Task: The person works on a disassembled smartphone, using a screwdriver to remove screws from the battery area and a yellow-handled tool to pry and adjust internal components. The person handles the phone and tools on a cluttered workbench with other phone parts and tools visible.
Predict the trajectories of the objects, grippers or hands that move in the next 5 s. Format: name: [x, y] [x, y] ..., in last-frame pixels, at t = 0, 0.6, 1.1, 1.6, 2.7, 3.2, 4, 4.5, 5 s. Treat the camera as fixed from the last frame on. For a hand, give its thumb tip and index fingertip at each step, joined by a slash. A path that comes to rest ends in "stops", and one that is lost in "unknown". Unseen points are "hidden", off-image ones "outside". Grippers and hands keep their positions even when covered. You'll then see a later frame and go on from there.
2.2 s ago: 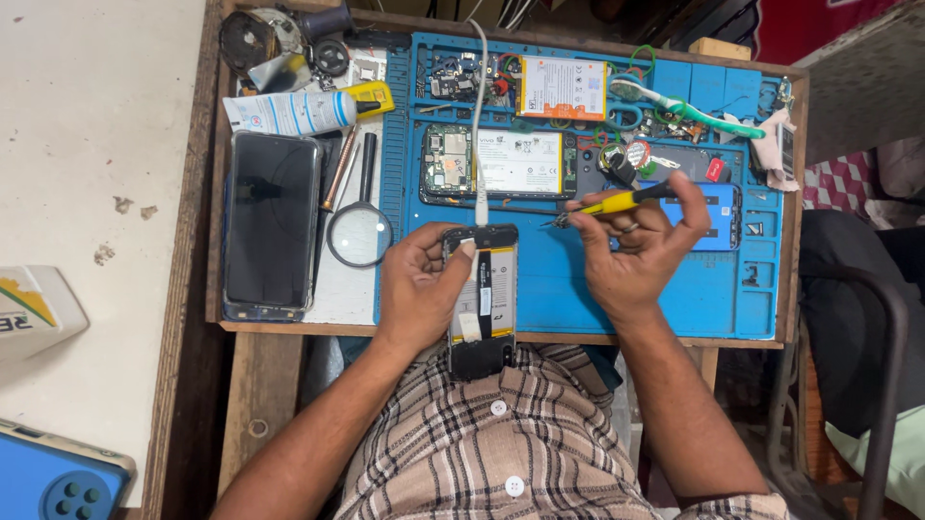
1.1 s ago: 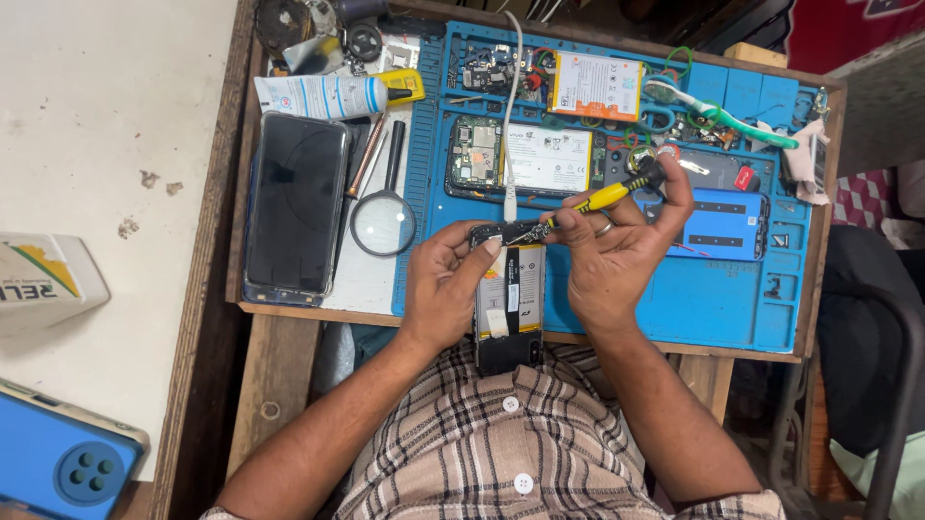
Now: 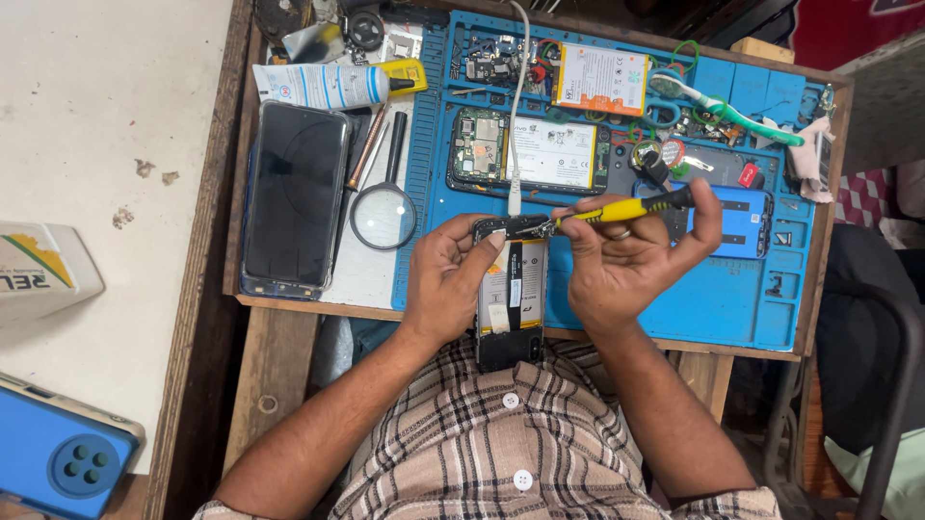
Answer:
black smartphone with exposed battery: [510, 293] [508, 295] [508, 293] [510, 295] [510, 296] [513, 293] [517, 292] [407, 284] [448, 306]
yellow and black screwdriver: [614, 212] [562, 264] [562, 246] [592, 244] [553, 254] [562, 250] [612, 238] [621, 204] [573, 191]
white charging cable: [516, 108] [513, 112] [513, 109] [517, 111] [521, 109] [520, 109] [522, 99] [375, 75] [479, 106]
left hand: [498, 237]/[511, 233] [498, 236]/[510, 231] [496, 237]/[511, 234] [499, 238]/[512, 234] [498, 239]/[514, 237] [500, 236]/[517, 235] [499, 235]/[515, 229] [378, 226]/[391, 209] [442, 250]/[453, 236]
right hand: [572, 220]/[687, 192] [531, 266]/[613, 269] [543, 259]/[609, 250] [566, 254]/[648, 254] [531, 270]/[593, 250] [533, 269]/[604, 242] [581, 246]/[685, 236] [602, 213]/[675, 193] [552, 203]/[613, 175]

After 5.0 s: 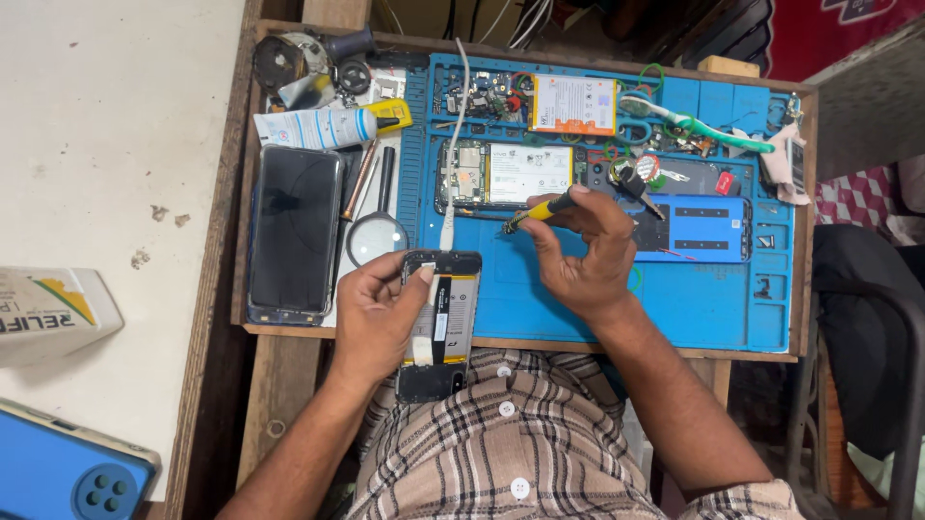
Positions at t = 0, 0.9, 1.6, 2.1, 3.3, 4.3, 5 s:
black smartphone with exposed battery: [438, 325] [462, 315] [478, 312] stops
yellow and black screwdriver: [543, 209] [634, 217] [558, 246] [549, 236] [481, 279] [486, 263] [484, 254]
white charging cable: [454, 140] [459, 135] [487, 123] stops
left hand: [429, 272]/[439, 259] [450, 256]/[461, 244] [477, 266]/[476, 248] [478, 268]/[475, 250] [473, 264]/[475, 249] [473, 263]/[473, 252] [483, 269]/[471, 234]
right hand: [527, 222]/[577, 193] [614, 228]/[700, 206] [544, 252]/[619, 235] [539, 243]/[610, 218] [472, 291]/[503, 285] [470, 286]/[511, 258] [478, 265]/[513, 234]

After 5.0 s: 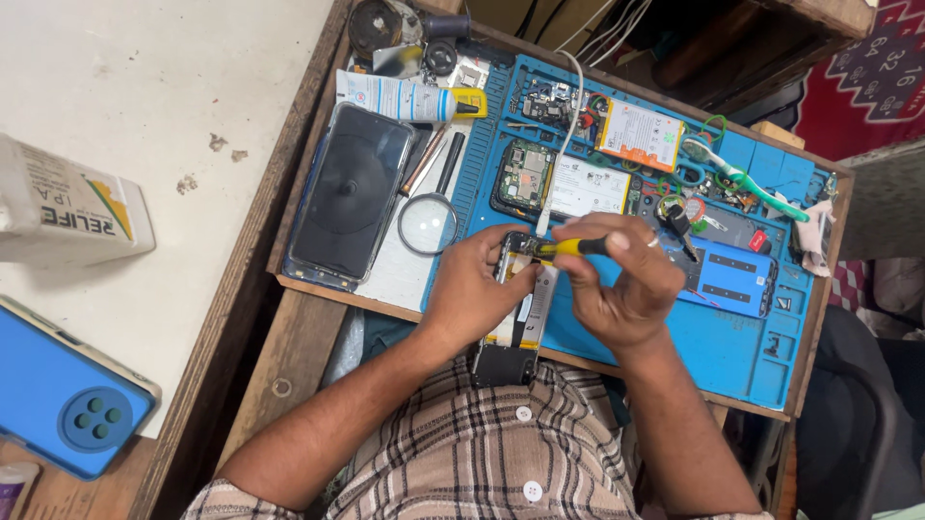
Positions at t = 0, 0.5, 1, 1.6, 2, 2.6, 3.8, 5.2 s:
yellow and black screwdriver: [569, 247] [581, 238] [578, 243] [587, 260] [581, 266] [596, 268] [583, 277] [594, 268]
white charging cable: [571, 134] [565, 134] [572, 132] [576, 143] [578, 143] [587, 141] [584, 144] [592, 139]
left hand: [537, 268]/[531, 232] [534, 268]/[529, 229] [534, 270]/[534, 236] [523, 250]/[535, 255] [523, 253]/[537, 254] [517, 260]/[536, 244] [522, 258]/[537, 252] [515, 253]/[542, 248]
right hand: [553, 258]/[612, 232] [562, 253]/[639, 230] [567, 256]/[631, 241] [571, 275]/[642, 261] [568, 280]/[633, 265] [582, 285]/[657, 275] [552, 291]/[622, 284] [567, 277]/[637, 267]

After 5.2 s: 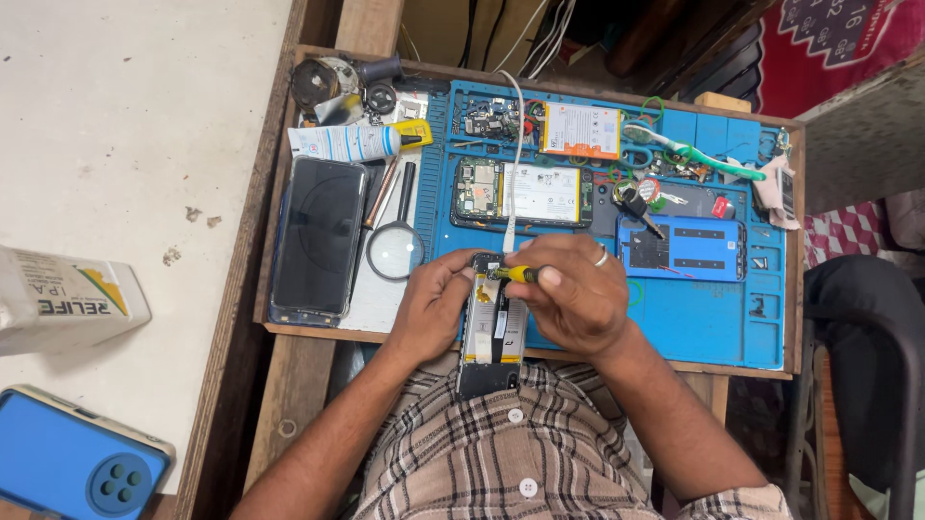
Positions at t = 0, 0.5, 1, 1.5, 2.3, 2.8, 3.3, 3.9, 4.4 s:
yellow and black screwdriver: [519, 273] [518, 273] [514, 273] [510, 274] [524, 266] [520, 268] [525, 263] [527, 259] [553, 253]
left hand: [471, 270]/[499, 260] [481, 267]/[495, 267] [481, 267]/[496, 265] [481, 269]/[497, 262] [484, 271]/[503, 261] [495, 279]/[503, 260] stops
right hand: [505, 285]/[546, 266] [502, 284]/[546, 265] [506, 285]/[545, 260] [503, 289]/[540, 262] [501, 283]/[551, 267] [498, 283]/[546, 267] [506, 277]/[554, 257] [507, 277]/[560, 251] [538, 266]/[595, 247]

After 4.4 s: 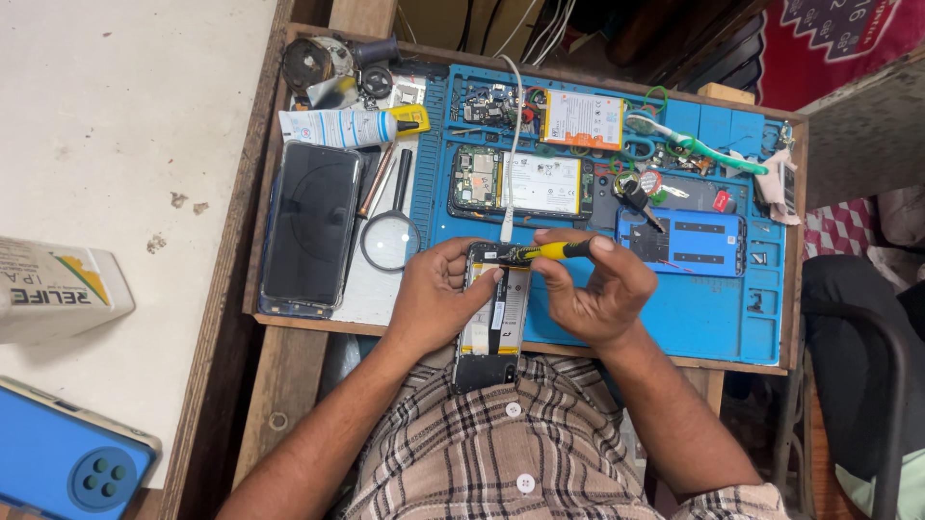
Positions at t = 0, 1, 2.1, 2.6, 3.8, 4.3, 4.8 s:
black smartphone with exposed battery: [493, 316] [491, 321] [491, 320] [492, 318] [490, 320] [503, 312] [587, 265]
yellow and black screwdriver: [552, 250] [529, 269] [535, 267] [541, 265] [556, 273] [676, 295] [685, 281]
white charging cable: [515, 142] [512, 148] [514, 144] [514, 145] [517, 148] [506, 137] [567, 151]
left hand: [498, 273]/[499, 248] [488, 261]/[498, 254] [491, 262]/[499, 253] [497, 270]/[500, 252] [500, 277]/[499, 248] [502, 254]/[506, 226] [514, 242]/[536, 235]
right hand: [536, 263]/[596, 244] [513, 282]/[563, 262] [515, 282]/[569, 267] [518, 274]/[573, 261] [546, 285]/[612, 275] [622, 290]/[688, 256] [626, 262]/[626, 250]

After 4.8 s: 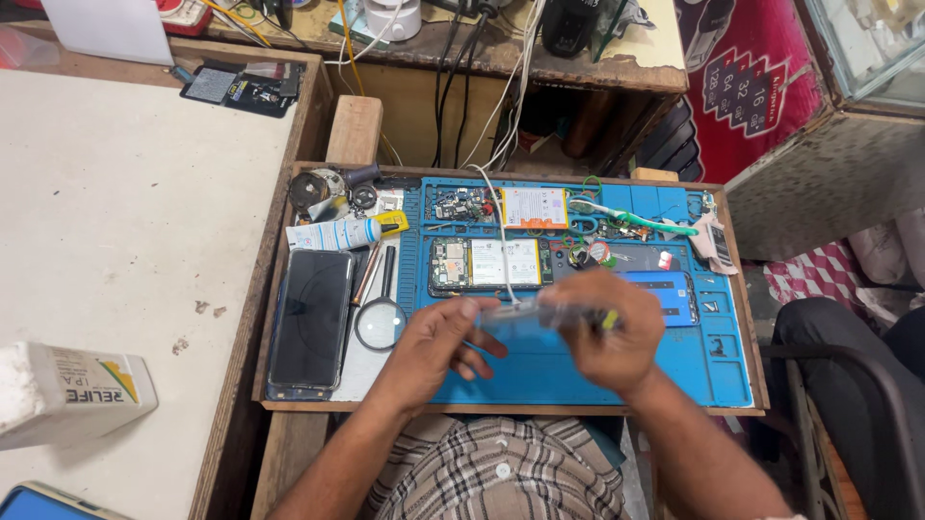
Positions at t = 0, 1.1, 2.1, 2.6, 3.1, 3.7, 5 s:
black smartphone with exposed battery: [532, 318] [519, 201] [505, 353] [501, 352] [495, 344] [499, 342] [487, 350]
yellow and black screwdriver: [603, 319] [583, 215] hidden hidden [612, 329] [670, 314] [548, 297]
white charging cable: [503, 231] [510, 303] [614, 229] [599, 229] [599, 237] stops
left hand: [472, 307]/[495, 301] [481, 262]/[484, 240] [474, 415]/[458, 320] [463, 403]/[460, 346] [457, 392]/[466, 342] [510, 380]/[515, 338] [481, 351]/[472, 327]
right hand: [554, 309]/[554, 300] [532, 208]/[541, 206] [516, 380]/[518, 371] [520, 387]/[504, 369] [606, 335]/[588, 304] [650, 303]/[648, 286] [530, 306]/[534, 290]

